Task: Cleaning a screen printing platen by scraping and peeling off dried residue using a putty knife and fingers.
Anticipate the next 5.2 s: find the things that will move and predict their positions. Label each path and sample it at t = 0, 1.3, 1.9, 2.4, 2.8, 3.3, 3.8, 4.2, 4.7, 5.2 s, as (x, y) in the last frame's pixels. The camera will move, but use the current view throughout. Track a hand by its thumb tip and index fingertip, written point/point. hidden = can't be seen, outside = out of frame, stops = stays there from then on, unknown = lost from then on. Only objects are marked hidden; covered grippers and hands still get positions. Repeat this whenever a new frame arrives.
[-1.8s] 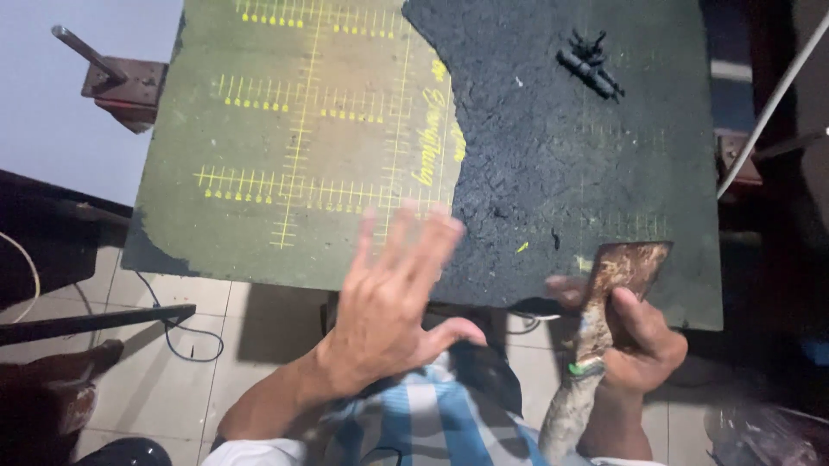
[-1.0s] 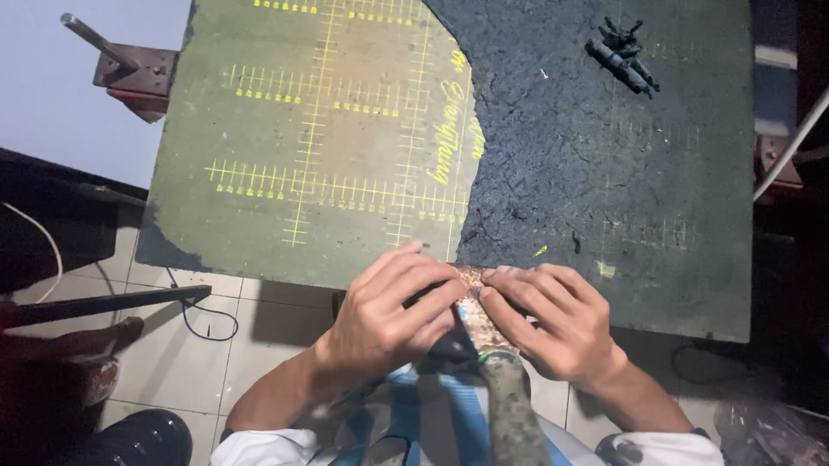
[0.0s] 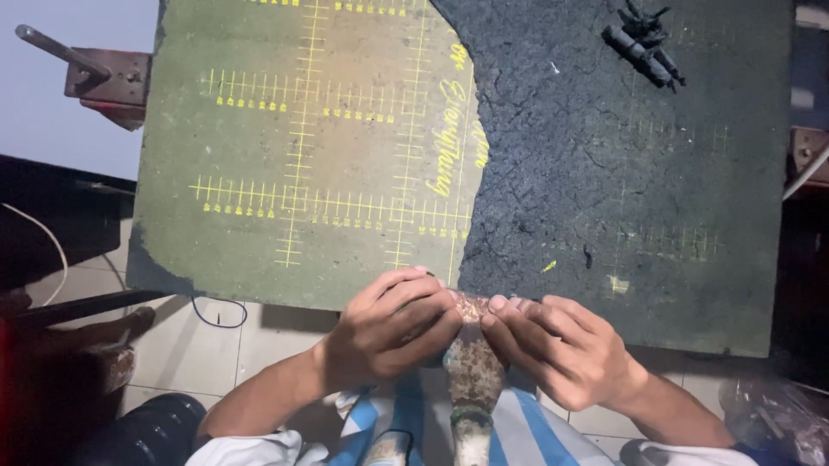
rusty putty knife with white-green handle: (471, 417) (481, 408) (481, 412) (477, 402) (487, 401) (488, 399) (487, 397) (488, 400) (495, 404) (498, 397)
right hand: (494, 343)/(487, 324) (497, 322)/(489, 321) (500, 326)/(497, 324) (497, 309)/(494, 311) (502, 311)/(499, 312) (507, 333)/(500, 310) (501, 306)/(498, 307) (503, 311)/(498, 310) (509, 312)/(504, 314) (517, 327)/(506, 309)

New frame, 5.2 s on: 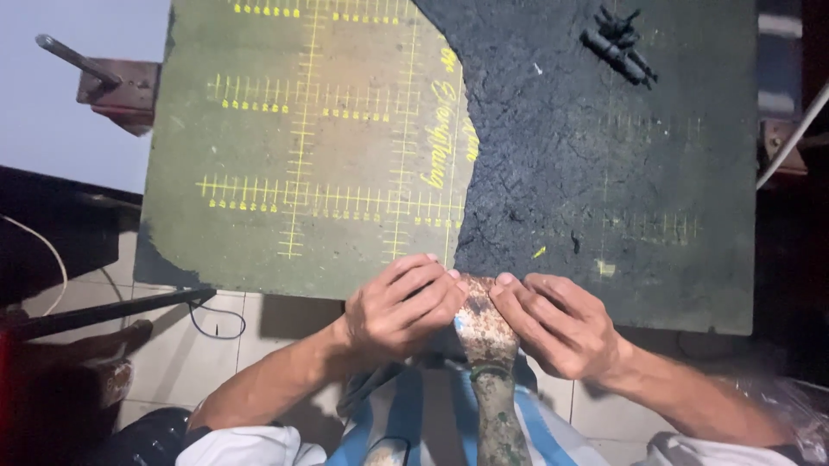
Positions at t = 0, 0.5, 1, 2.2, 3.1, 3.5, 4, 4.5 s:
rusty putty knife with white-green handle: (492, 371) (501, 377) (508, 390) (505, 377) (483, 376) (540, 358) (352, 170) (342, 203)
left hand: (453, 305)/(461, 295) (456, 301)/(466, 295) (459, 324)/(468, 303) (450, 304)/(464, 296) (443, 297)/(460, 282) (468, 283)/(468, 285) (428, 244)/(394, 240) (426, 250)/(396, 262)
right hand: (509, 307)/(498, 290) (518, 311)/(506, 298) (515, 318)/(511, 302) (507, 302)/(506, 293) (506, 311)/(496, 288) (522, 283)/(504, 266) (430, 204)/(419, 196) (431, 214)/(405, 195)

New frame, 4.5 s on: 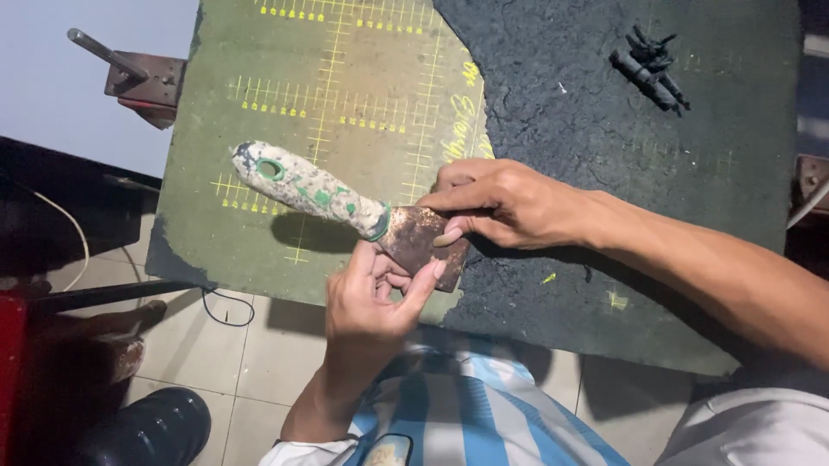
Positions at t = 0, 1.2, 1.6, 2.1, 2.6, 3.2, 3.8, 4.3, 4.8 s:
rusty putty knife with white-green handle: (355, 212) (354, 227) (354, 224) (361, 231) (359, 225) (354, 223) (353, 221) (352, 219) (359, 230)
left hand: (436, 266)/(405, 276) (433, 275)/(390, 298) (436, 269)/(399, 291) (440, 275)/(406, 291) (441, 270)/(407, 295) (432, 266)/(403, 287) (433, 267)/(405, 290) (433, 266)/(402, 287) (443, 274)/(407, 297)
right hand: (444, 230)/(418, 209) (443, 234)/(406, 217) (442, 234)/(424, 227) (448, 230)/(418, 231) (442, 238)/(413, 226) (442, 232)/(412, 217) (441, 231)/(411, 217) (443, 228)/(414, 216) (448, 235)/(412, 226)

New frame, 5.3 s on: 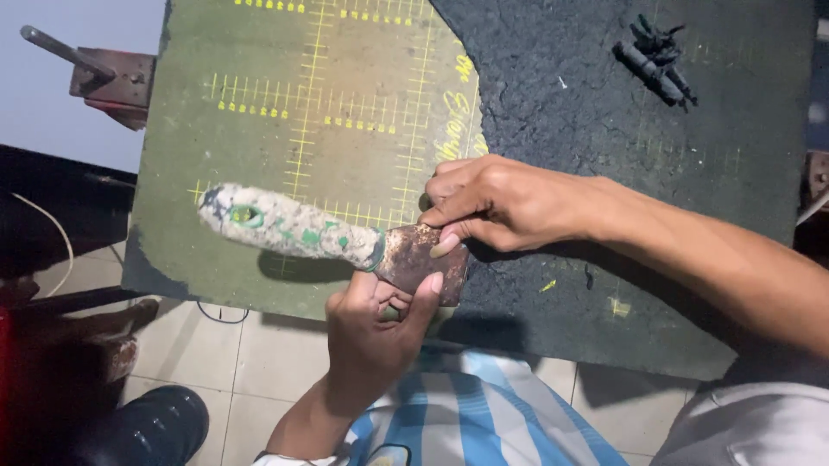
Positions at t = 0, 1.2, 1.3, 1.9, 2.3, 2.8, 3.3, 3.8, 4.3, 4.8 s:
rusty putty knife with white-green handle: (339, 242) (347, 248) (344, 240) (351, 242) (340, 233) (334, 229) (331, 227) (345, 198) (344, 210) (350, 214)
left hand: (437, 281)/(394, 312) (441, 289)/(399, 309) (431, 289)/(390, 308) (435, 293)/(396, 311) (431, 282)/(391, 300) (433, 265)/(397, 293) (431, 257)/(408, 252) (439, 240)/(400, 266) (444, 247)/(410, 276) (453, 252)/(404, 283)
right hand: (436, 238)/(446, 241) (440, 246)/(437, 250) (444, 250)/(433, 245) (441, 259)/(454, 256) (444, 243)/(424, 231) (459, 151)/(429, 139) (452, 233)/(440, 205) (448, 197)/(448, 189) (452, 207)/(452, 196) (452, 208)/(464, 205)

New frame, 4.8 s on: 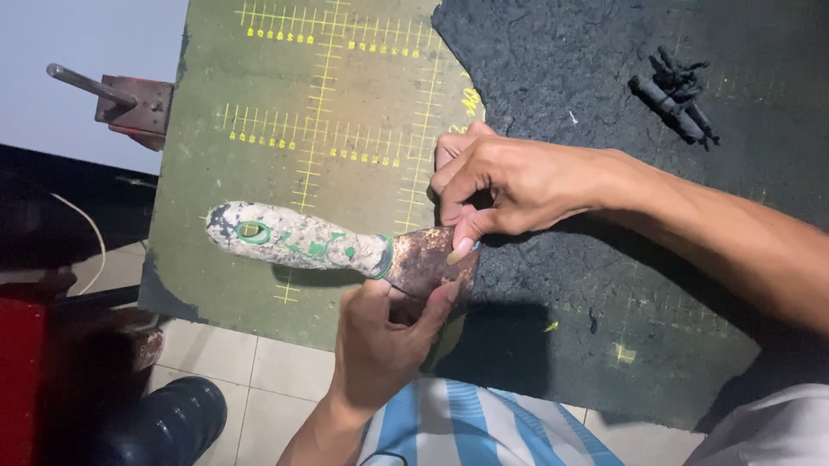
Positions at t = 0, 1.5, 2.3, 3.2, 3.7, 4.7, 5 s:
left hand: (453, 291)/(402, 321) (442, 282)/(404, 311) (439, 292)/(413, 296) (444, 281)/(406, 306) (450, 290)/(418, 304) (446, 302)/(410, 321) (447, 308)/(407, 328)
right hand: (451, 251)/(465, 244) (445, 239)/(449, 230) (461, 267)/(462, 246) (440, 239)/(449, 231) (454, 242)/(470, 240) (449, 266)/(461, 256) (457, 259)/(462, 255)

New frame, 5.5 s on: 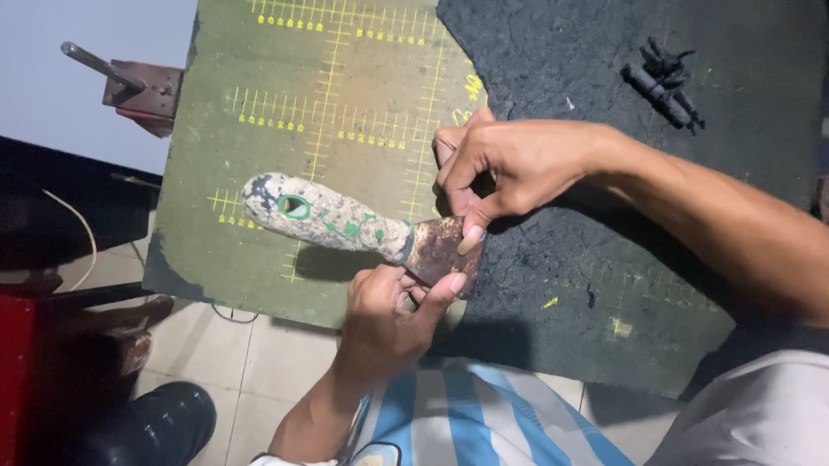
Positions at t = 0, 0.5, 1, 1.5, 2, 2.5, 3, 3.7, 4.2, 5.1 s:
rusty putty knife with white-green handle: (370, 234) (364, 203) (366, 208) (372, 203) (362, 206) (373, 194) (375, 191) (405, 198) (384, 160) (364, 230)
left hand: (454, 286)/(415, 303) (456, 254)/(418, 280) (463, 259)/(424, 283) (463, 259)/(432, 278) (456, 254)/(421, 292) (467, 249)/(432, 269) (469, 244)/(447, 261) (476, 248)/(442, 278) (462, 219)/(434, 244) (451, 275)/(419, 306)
right hand: (465, 223)/(484, 228) (457, 205)/(463, 199) (464, 215)/(469, 206) (472, 216)/(492, 206) (469, 212)/(470, 207) (469, 208)/(468, 194) (474, 203)/(495, 199) (484, 204)/(489, 202) (485, 180)/(480, 173) (460, 240)/(477, 231)

